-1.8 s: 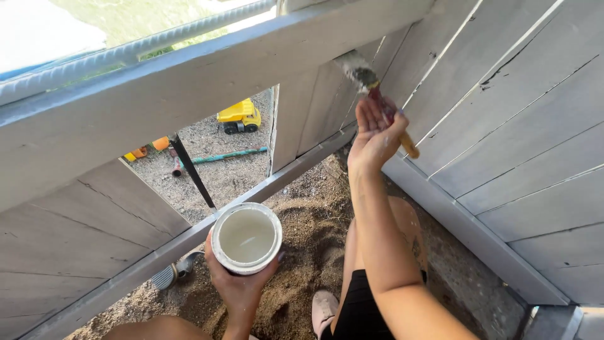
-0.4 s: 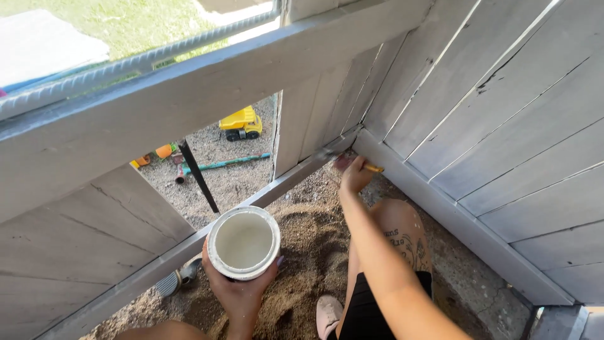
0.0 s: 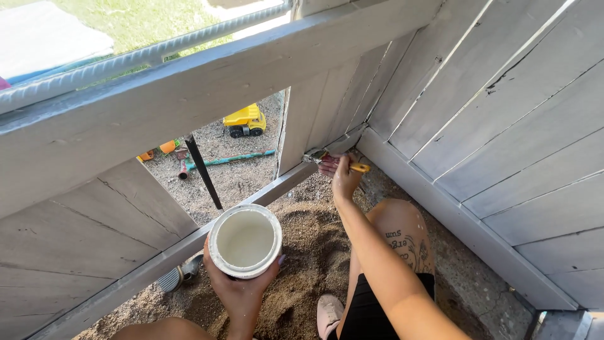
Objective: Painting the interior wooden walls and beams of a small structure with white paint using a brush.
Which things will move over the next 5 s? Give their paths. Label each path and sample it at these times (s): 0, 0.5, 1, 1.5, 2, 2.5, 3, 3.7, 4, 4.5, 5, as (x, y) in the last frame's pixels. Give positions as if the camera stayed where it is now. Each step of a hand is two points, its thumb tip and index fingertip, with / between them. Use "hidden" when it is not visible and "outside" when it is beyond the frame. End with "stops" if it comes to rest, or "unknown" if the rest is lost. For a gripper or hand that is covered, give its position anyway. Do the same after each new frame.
white paint can: (245, 242) (244, 243) (248, 239) (247, 238) (242, 242) (248, 246) (278, 250) (271, 248) (274, 254) stops
paintbrush with red and yellow handle: (333, 162) (357, 153) (377, 120) (336, 171) (366, 115) (397, 176) (343, 250) (343, 231) (319, 245) (345, 226) (318, 239)
left hand: (278, 262)/(214, 232) (276, 262)/(211, 234) (279, 259)/(216, 230) (279, 261)/(216, 231) (276, 262)/(211, 233) (281, 264)/(216, 235) (306, 269)/(250, 235) (300, 265)/(240, 236) (306, 266)/(251, 243) (305, 263)/(244, 238) (308, 262)/(254, 239)
right hand: (343, 154)/(335, 154) (373, 148)/(364, 147) (389, 118)/(380, 118) (352, 171)/(344, 170) (378, 107)/(367, 108) (431, 189)/(414, 179) (354, 235)/(340, 241) (376, 216)/(353, 222) (318, 235)/(311, 241) (379, 208)/(359, 216) (319, 223)/(310, 237)

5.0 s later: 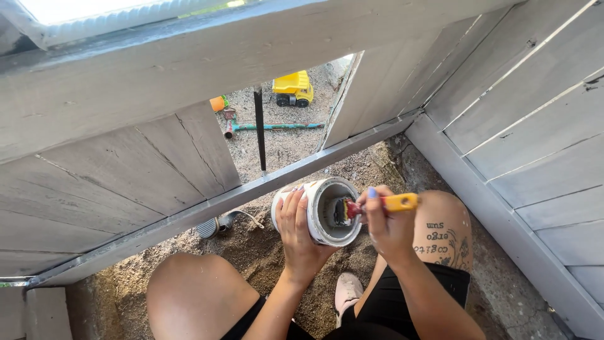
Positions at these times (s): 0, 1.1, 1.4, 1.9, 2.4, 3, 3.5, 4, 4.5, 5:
white paint can: (324, 212) (313, 202) (312, 203) stops
paintbrush with red and yellow handle: (370, 207) (433, 132) (434, 133) (497, 94) (501, 75) (515, 76) (452, 106) (455, 114) (439, 134) (437, 136)
left hand: (351, 230)/(306, 195) (337, 226)/(284, 185) (336, 226)/(283, 186) (333, 228)/(282, 187) stops
right hand: (375, 191)/(361, 204) (445, 129)/(434, 128) (452, 134)/(443, 135) (526, 100)/(509, 95) (529, 86)/(518, 80) (543, 91)/(529, 82) (471, 108)/(463, 105) (473, 112)/(462, 110) (454, 125)/(444, 127) (450, 129)/(442, 129)

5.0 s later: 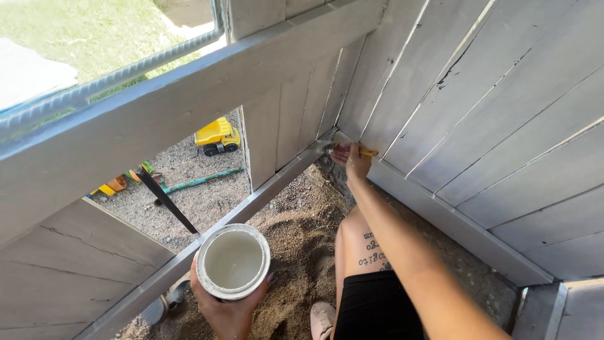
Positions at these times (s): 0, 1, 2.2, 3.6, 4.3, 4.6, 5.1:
white paint can: (233, 263) (230, 261) (232, 267) (229, 264) (221, 270) (218, 277) (216, 274)
paintbrush with red and yellow handle: (346, 149) (335, 138) (343, 152) (355, 136) (355, 127) (348, 118) (337, 121)
left hand: (265, 282)/(198, 256) (264, 280)/(194, 255) (266, 283)/(195, 259) (265, 283)/(195, 259) (256, 287)/(185, 267) (255, 293)/(181, 272) (254, 292)/(180, 272)
right hand: (355, 140)/(349, 142) (343, 133)/(332, 136) (354, 144)/(350, 149) (369, 129)/(359, 130) (360, 118)/(355, 123) (353, 106)/(349, 111) (338, 113)/(338, 119)

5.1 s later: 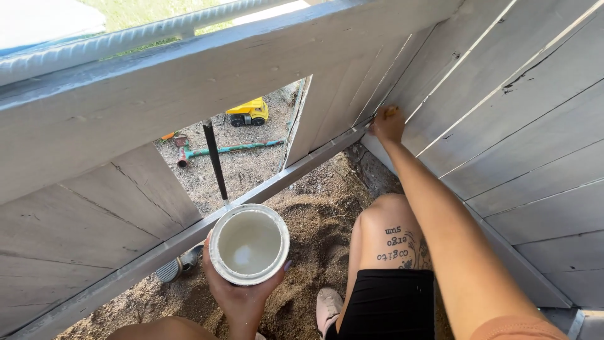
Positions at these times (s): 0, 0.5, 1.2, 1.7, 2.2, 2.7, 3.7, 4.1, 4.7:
white paint can: (248, 245) (250, 248) (250, 247) (253, 248) (242, 246) (238, 246) (292, 256) (285, 257) (285, 243)
paintbrush with red and yellow handle: (380, 116) (376, 126) (369, 135) (357, 145) (318, 170) (296, 202) (364, 249) (346, 244) (317, 261)
left hand: (282, 270)/(213, 236) (284, 275)/(215, 239) (280, 272)/(214, 240) (284, 272)/(218, 237) (277, 269)/(209, 237) (272, 266)/(205, 240) (323, 272)/(273, 236) (315, 272)/(263, 239) (307, 265)/(253, 231)
right hand: (383, 109)/(382, 114) (385, 115)/(377, 121) (376, 124)/(367, 133) (360, 135)/(355, 138) (325, 159)/(320, 165) (305, 193)/(303, 198) (381, 230)/(359, 242) (351, 231)/(334, 239) (318, 272)/(307, 263)

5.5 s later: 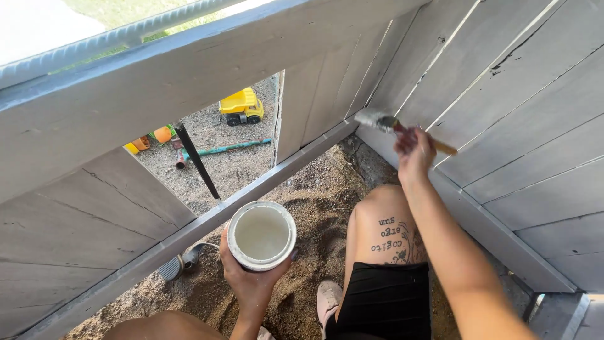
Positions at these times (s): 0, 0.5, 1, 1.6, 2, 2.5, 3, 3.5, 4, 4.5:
paintbrush with red and yellow handle: (403, 131) (406, 111) (462, 50) (448, 52) (448, 55) (400, 120) (384, 117) (417, 80) (393, 109) (422, 85)
right hand: (416, 131)/(412, 130) (412, 107)/(410, 106) (476, 50)/(470, 49) (459, 51)/(451, 46) (462, 50)/(453, 48) (408, 114)/(399, 112) (389, 111)/(381, 111) (436, 84)/(424, 76) (408, 104)/(396, 101) (439, 80)/(428, 72)

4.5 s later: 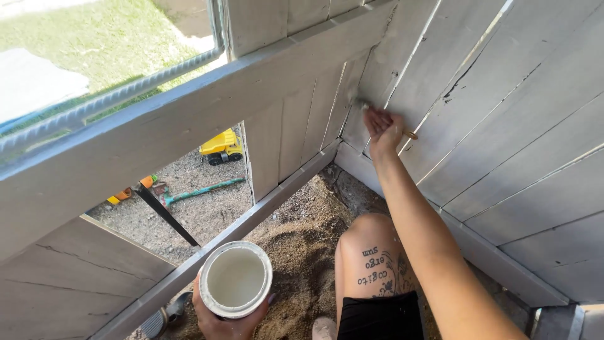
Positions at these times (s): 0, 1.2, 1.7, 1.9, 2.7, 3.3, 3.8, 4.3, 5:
white paint can: (235, 280) (227, 285) (228, 281) (228, 282) (221, 300) (222, 290) (220, 291) (175, 304) (209, 292)
paintbrush with red and yellow handle: (382, 118) (379, 106) (348, 149) (386, 97) (382, 125) (340, 153) (325, 169) (253, 247) (342, 181)
left hand: (266, 299)/(201, 270) (261, 302)/(198, 271) (261, 299)/(195, 273) (262, 302)/(195, 274) (260, 307)/(193, 277) (256, 308)/(188, 282) (254, 309)/(184, 284) (219, 317)/(138, 310) (248, 309)/(176, 292)
right hand: (397, 112)/(386, 106) (400, 109)/(383, 104) (360, 142)/(351, 142) (402, 104)/(388, 96) (397, 127)/(387, 124) (347, 144)/(339, 150) (325, 165)/(318, 165) (263, 244)/(251, 242) (337, 200)/(346, 172)

